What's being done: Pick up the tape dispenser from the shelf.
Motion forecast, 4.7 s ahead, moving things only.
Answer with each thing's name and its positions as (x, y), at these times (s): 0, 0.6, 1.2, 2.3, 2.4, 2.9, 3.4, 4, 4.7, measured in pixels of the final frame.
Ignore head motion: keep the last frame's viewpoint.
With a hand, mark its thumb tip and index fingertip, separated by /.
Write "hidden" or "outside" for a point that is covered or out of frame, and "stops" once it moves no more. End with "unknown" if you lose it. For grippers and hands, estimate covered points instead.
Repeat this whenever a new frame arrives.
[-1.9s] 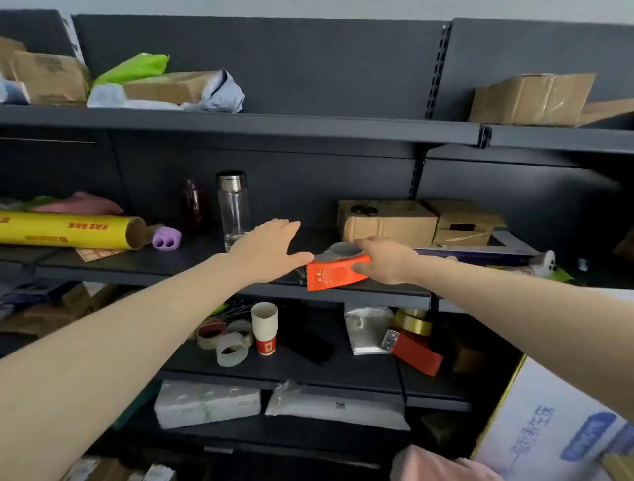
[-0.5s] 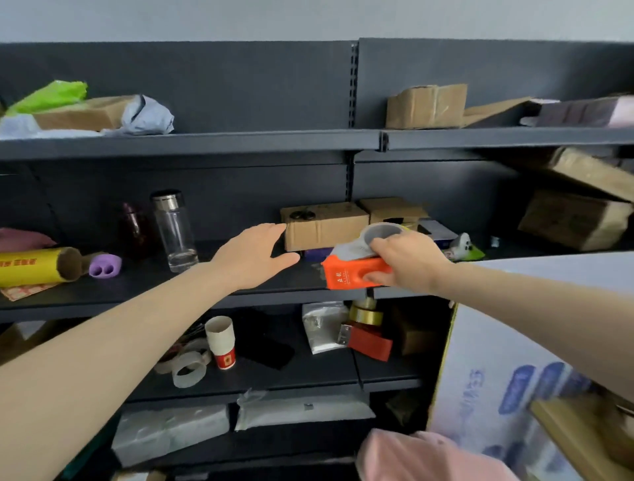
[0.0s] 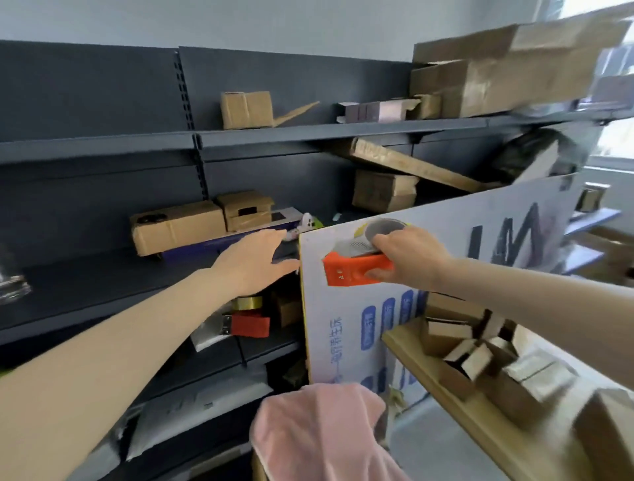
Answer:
orange tape dispenser: (363, 258) outside outside hidden hidden hidden hidden outside outside
left hand: (300, 259)/(289, 230) (469, 342)/(450, 286) outside unknown
right hand: (359, 271)/(372, 248) outside outside unknown

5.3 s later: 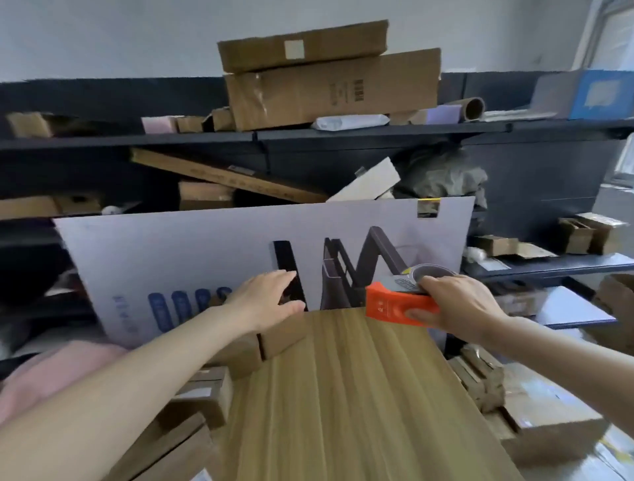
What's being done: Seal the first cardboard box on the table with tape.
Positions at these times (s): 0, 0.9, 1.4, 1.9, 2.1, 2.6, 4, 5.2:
orange tape dispenser: (406, 298) (224, 345) (223, 363) (239, 380) (255, 387) (310, 396) (295, 380) (318, 422)
small cardboard box with white side label: (173, 456) (173, 456) (173, 456) (168, 474) (181, 471) (277, 451) (298, 454) (298, 454)
left hand: (306, 300)/(297, 265) (143, 395)/(128, 370) (168, 418)/(157, 401) (172, 445)/(162, 443) (187, 441)/(177, 438) (288, 426)/(279, 424) (263, 372)/(266, 369) (224, 434)/(224, 437)
right hand: (404, 307)/(425, 294) (224, 352)/(238, 336) (221, 368)/(236, 354) (240, 385)/(258, 375) (256, 392)/(274, 383) (309, 399)/(327, 394) (292, 375)/(308, 382) (300, 415)/(324, 414)

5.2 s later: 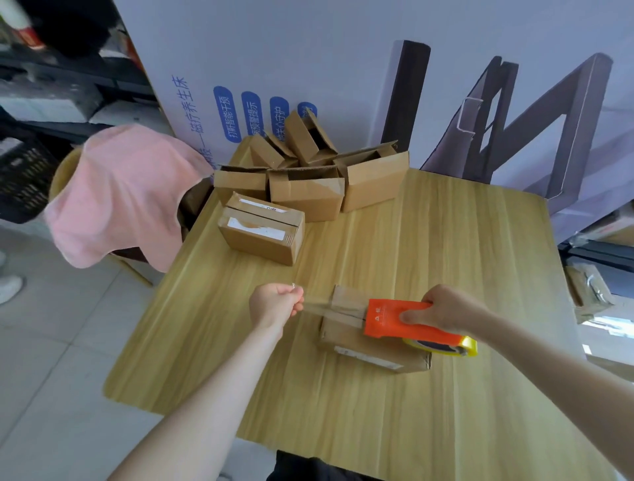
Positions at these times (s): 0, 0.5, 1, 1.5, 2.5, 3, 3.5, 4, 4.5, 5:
orange tape dispenser: (416, 325) (409, 324) (408, 323) (407, 323) (479, 349) (483, 353) (485, 349) (462, 339) (486, 317) (489, 326)
small cardboard box with white side label: (373, 335) (373, 335) (373, 335) (375, 332) (378, 330) (381, 334) (380, 333) (381, 336) (359, 345) (361, 355)
left hand: (299, 291)/(299, 292) (308, 304)/(310, 309) (314, 313)/(302, 312) (335, 298)/(332, 284) (352, 282)/(345, 295) (415, 322)/(397, 300) (425, 323)/(408, 306) (423, 324)/(404, 308) (381, 287)/(377, 278) (440, 273)/(437, 279)
right hand: (397, 311)/(423, 316) (387, 309)/(415, 314) (388, 308)/(416, 313) (388, 307)/(416, 313) (472, 341)/(491, 351) (469, 342)/(488, 349) (463, 328)/(487, 334) (450, 321)/(468, 331) (501, 315)/(490, 327) (512, 328)/(493, 335)

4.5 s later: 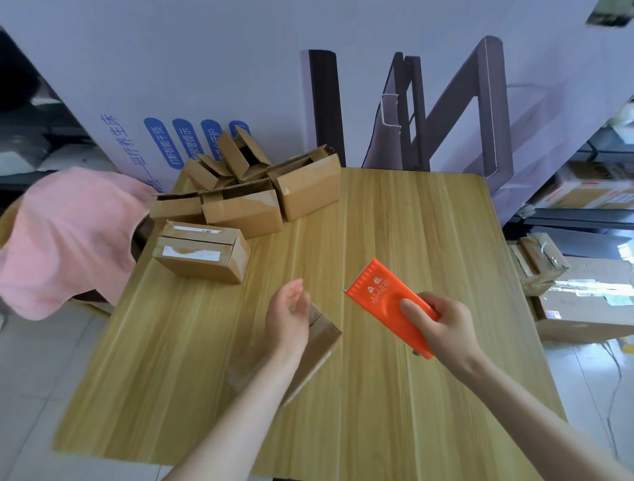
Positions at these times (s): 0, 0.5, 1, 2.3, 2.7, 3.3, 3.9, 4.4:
orange tape dispenser: (394, 307) (380, 318) (350, 315) (392, 367) (378, 360) (372, 338) (377, 336) (377, 316)
small cardboard box with white side label: (287, 355) (281, 366) (281, 366) (281, 366) (285, 361) (292, 363) (312, 364) (340, 345)
left hand: (306, 292)/(304, 284) (325, 274)/(334, 279) (309, 280)/(308, 279) (297, 290)/(293, 295) (297, 292)/(286, 288) (295, 302)/(292, 304) (293, 311)/(297, 315) (305, 315)/(298, 316)
right hand: (403, 303)/(402, 315) (393, 316)/(391, 325) (352, 312)/(371, 324) (393, 352)/(409, 375) (376, 344)/(394, 364) (371, 323)/(392, 341) (378, 322)/(394, 341) (387, 299)/(385, 334)

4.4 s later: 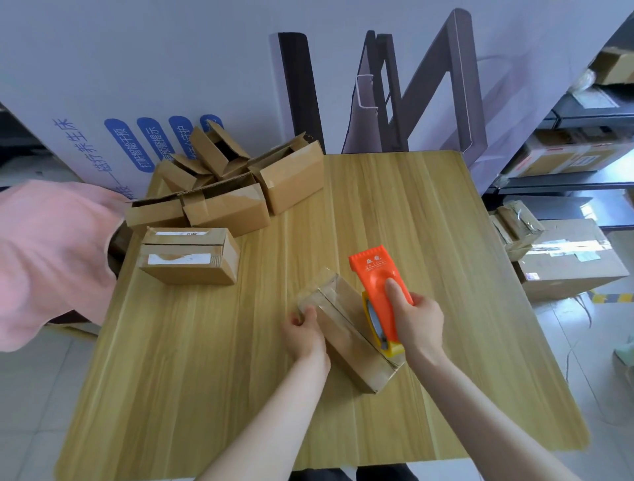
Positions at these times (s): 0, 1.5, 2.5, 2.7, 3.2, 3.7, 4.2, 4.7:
orange tape dispenser: (382, 298) (386, 297) (383, 296) (380, 297) (417, 273) (396, 294) (371, 293) (351, 292)
small cardboard box with white side label: (351, 331) (354, 332) (353, 330) (355, 331) (362, 343) (299, 338) (296, 342) (296, 342)
left hand: (308, 306)/(300, 309) (307, 300)/(302, 301) (308, 301)/(303, 294) (306, 300)/(303, 294) (371, 314)/(369, 287) (297, 309)/(276, 308) (320, 241)/(334, 260) (306, 257)/(312, 256)
right hand: (390, 280)/(392, 314) (393, 277)/(394, 307) (389, 275)/(388, 304) (386, 275)/(388, 307) (430, 257)/(424, 288) (401, 280)/(399, 306) (377, 286)/(382, 301) (355, 285)/(370, 304)

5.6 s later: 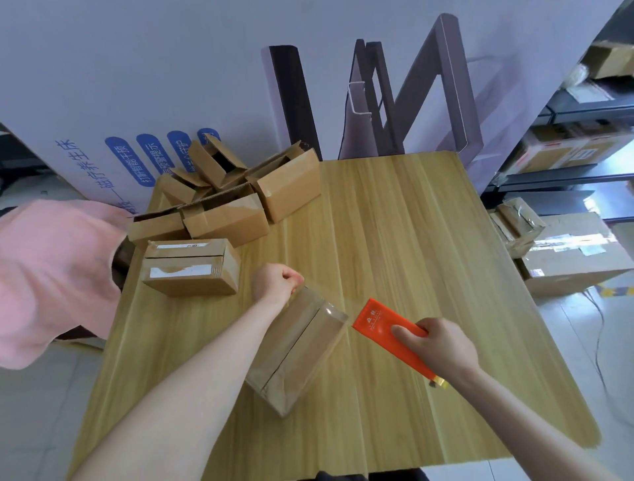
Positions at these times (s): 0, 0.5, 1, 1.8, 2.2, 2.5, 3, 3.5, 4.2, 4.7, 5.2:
orange tape dispenser: (398, 340) (389, 338) (379, 315) (389, 285) (376, 307) (382, 306) (378, 307) (382, 304) (378, 307) (370, 307) (429, 280)
small cardboard box with white side label: (296, 348) (296, 348) (308, 351) (346, 342) (350, 342) (353, 343) (351, 343) (355, 347) (350, 349) (351, 349) (356, 344)
left hand: (298, 277)/(304, 280) (291, 278)/(279, 280) (304, 290)/(299, 311) (301, 299)/(319, 319) (306, 308)/(301, 293) (307, 317)/(315, 286) (317, 303)/(327, 296) (329, 302)/(339, 284) (301, 311)/(293, 311) (310, 309)/(302, 300) (311, 310)/(300, 305)
right hand: (397, 325)/(414, 347) (388, 322)/(406, 345) (379, 302)/(400, 315) (397, 266)/(401, 303) (385, 287)/(384, 317) (396, 283)/(391, 314) (388, 285)/(384, 314) (391, 282)/(390, 311) (390, 285)/(388, 314) (379, 283)/(380, 312) (446, 258)/(441, 287)

